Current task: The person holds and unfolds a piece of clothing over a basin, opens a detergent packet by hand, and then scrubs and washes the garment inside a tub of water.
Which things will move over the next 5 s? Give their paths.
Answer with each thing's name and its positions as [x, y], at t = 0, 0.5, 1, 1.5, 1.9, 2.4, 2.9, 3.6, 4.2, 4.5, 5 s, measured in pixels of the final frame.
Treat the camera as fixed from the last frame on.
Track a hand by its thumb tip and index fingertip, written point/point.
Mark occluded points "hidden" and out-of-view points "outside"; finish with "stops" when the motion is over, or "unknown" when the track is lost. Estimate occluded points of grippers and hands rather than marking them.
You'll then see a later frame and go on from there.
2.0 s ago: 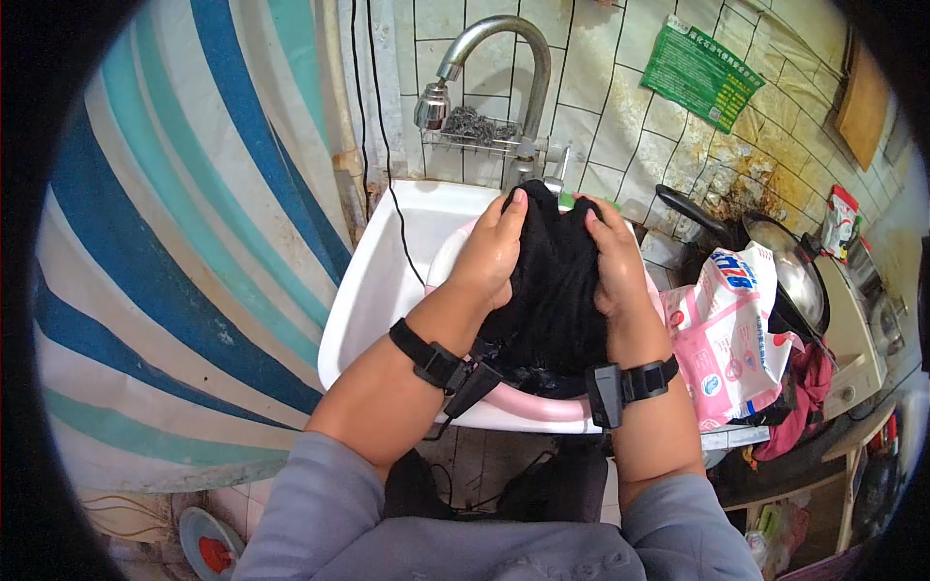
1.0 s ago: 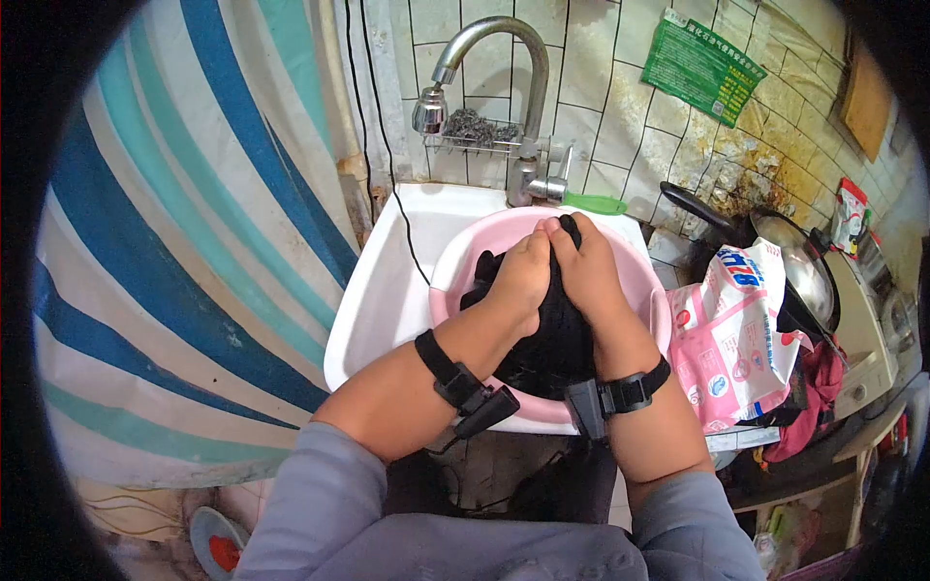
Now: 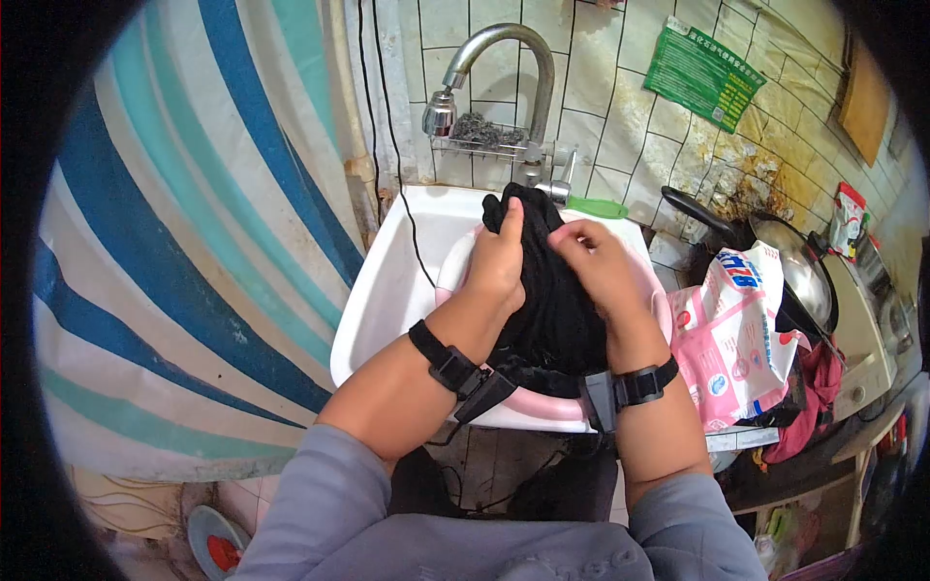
black garment: [546, 296] [547, 295] [548, 304] [544, 312] [542, 314] [534, 317] [552, 317] [545, 320] [553, 325] [546, 325] [555, 321]
left hand: [517, 197]/[529, 203] [510, 188]/[519, 197] [542, 199]/[568, 213] [513, 197]/[540, 218] [506, 200]/[542, 218] [507, 203]/[539, 220] [549, 218]/[571, 233] [529, 211]/[554, 226] [539, 222]/[564, 238] [535, 220]/[557, 229] [551, 222]/[564, 236]
right hand: [561, 236]/[569, 223] [563, 222]/[554, 210] [553, 246]/[548, 230] [528, 241]/[535, 240] [527, 238]/[531, 241] [521, 252]/[527, 242] [563, 226]/[566, 236] [537, 245]/[546, 250] [555, 229]/[561, 237] [544, 233]/[554, 249] [560, 221]/[564, 241]

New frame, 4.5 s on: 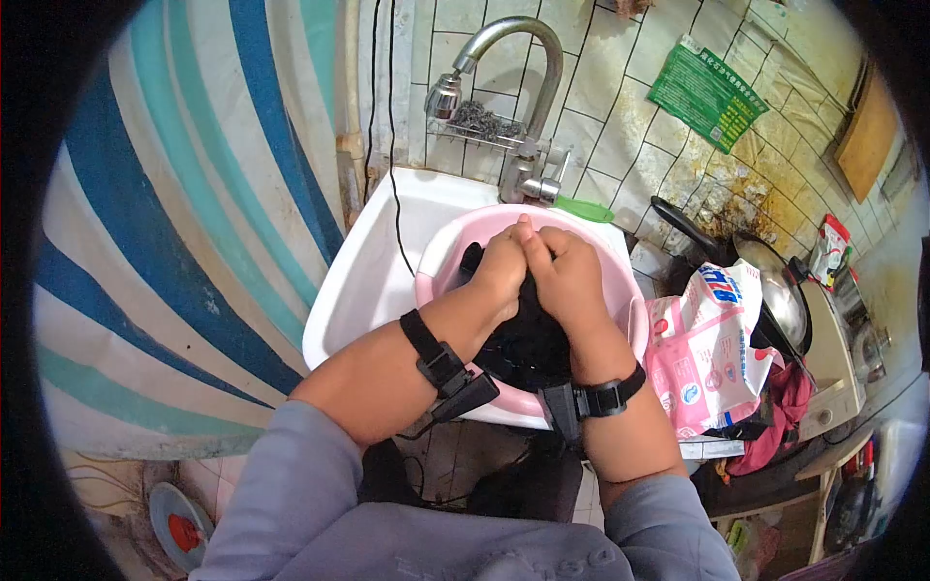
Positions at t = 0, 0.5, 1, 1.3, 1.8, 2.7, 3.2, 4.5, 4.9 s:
black garment: [526, 320] [535, 317] [536, 318] [538, 309] [541, 301] [528, 315] [523, 314] [529, 314] [532, 315]
left hand: [526, 214]/[546, 225] [543, 217]/[552, 233] [544, 221]/[560, 241] [551, 215]/[552, 229] [570, 234]/[554, 223] [537, 204]/[543, 226] [526, 201]/[539, 234] [536, 214]/[542, 236] [539, 212]/[545, 232]
right hand: [535, 228]/[542, 244] [551, 217]/[552, 238] [559, 218]/[557, 240] [579, 212]/[568, 235] [608, 204]/[590, 210] [554, 217]/[555, 230] [530, 232]/[535, 241] [547, 222]/[551, 233] [555, 219]/[557, 230]

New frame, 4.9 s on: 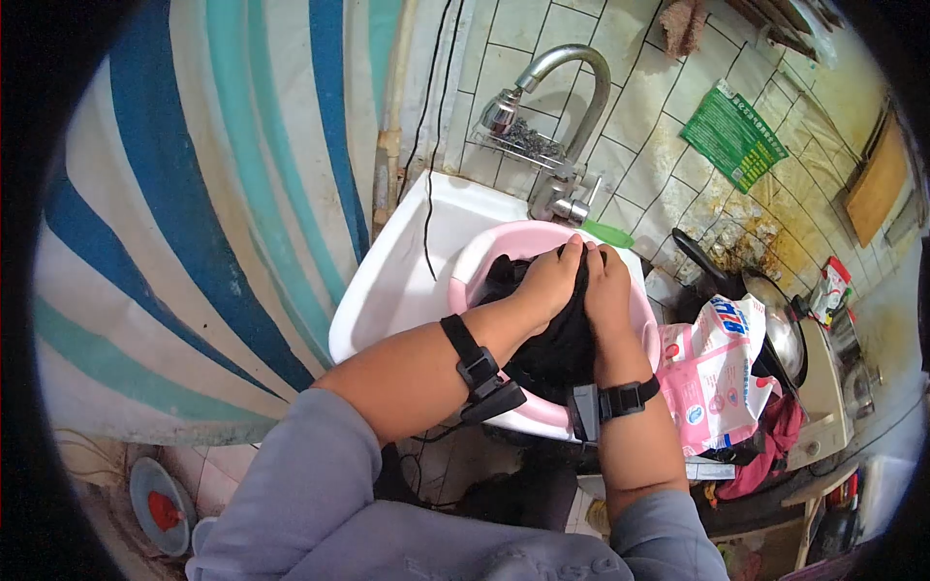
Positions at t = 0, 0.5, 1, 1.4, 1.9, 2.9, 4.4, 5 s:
left hand: [576, 234]/[576, 252] [576, 232]/[584, 254] [572, 235]/[584, 250] [592, 238]/[597, 250] [595, 286]/[578, 257] [604, 276]/[581, 249] [553, 286]/[559, 280] [571, 263]/[569, 263]
right hand: [589, 242]/[589, 253] [588, 244]/[588, 254] [588, 242]/[586, 255] [603, 237]/[598, 250] [634, 234]/[603, 242] [627, 236]/[623, 235] [584, 367]/[570, 339] [564, 368]/[544, 345]

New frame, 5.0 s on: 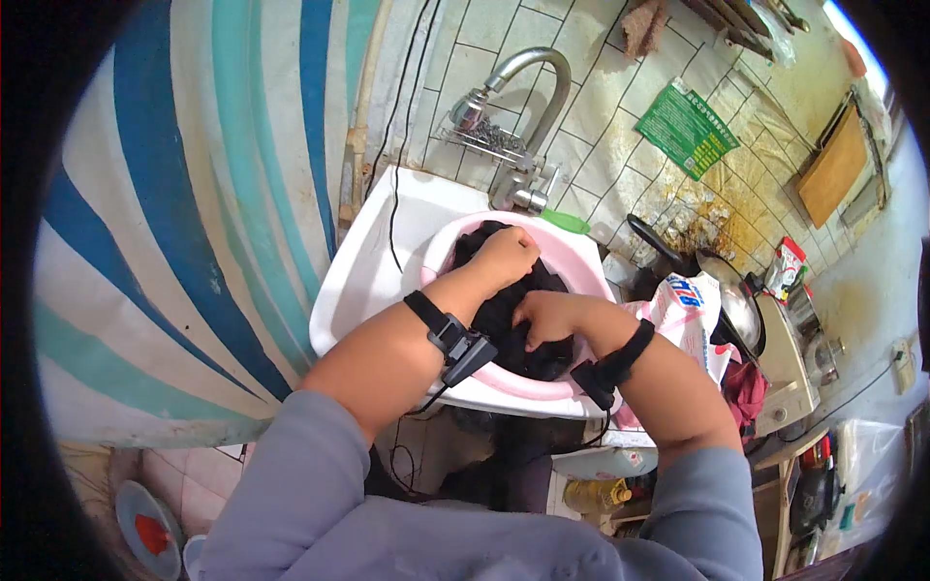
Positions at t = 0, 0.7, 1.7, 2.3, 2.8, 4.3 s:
black garment: [510, 302] [525, 294] [519, 291] [516, 303] [530, 298] [522, 303]
left hand: [534, 248]/[531, 249] [524, 228]/[514, 229] [504, 195]/[509, 203] [511, 219]/[524, 227] [547, 225]/[540, 231] [516, 209]/[530, 219]
right hand: [532, 347]/[512, 327] [543, 229]/[544, 219] [524, 232]/[530, 214] [522, 226]/[524, 235] [556, 213]/[555, 228] [522, 233]/[526, 232]

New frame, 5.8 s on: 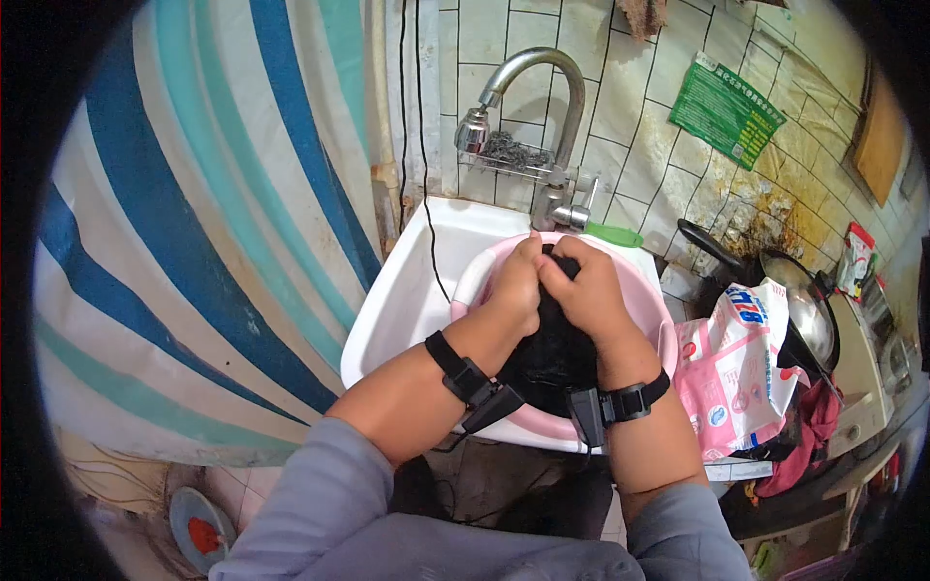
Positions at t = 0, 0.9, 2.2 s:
left hand: [535, 231]/[557, 241] [552, 231]/[567, 249] [554, 230]/[563, 243]
right hand: [538, 262]/[548, 257] [563, 238]/[571, 239] [567, 232]/[574, 238]

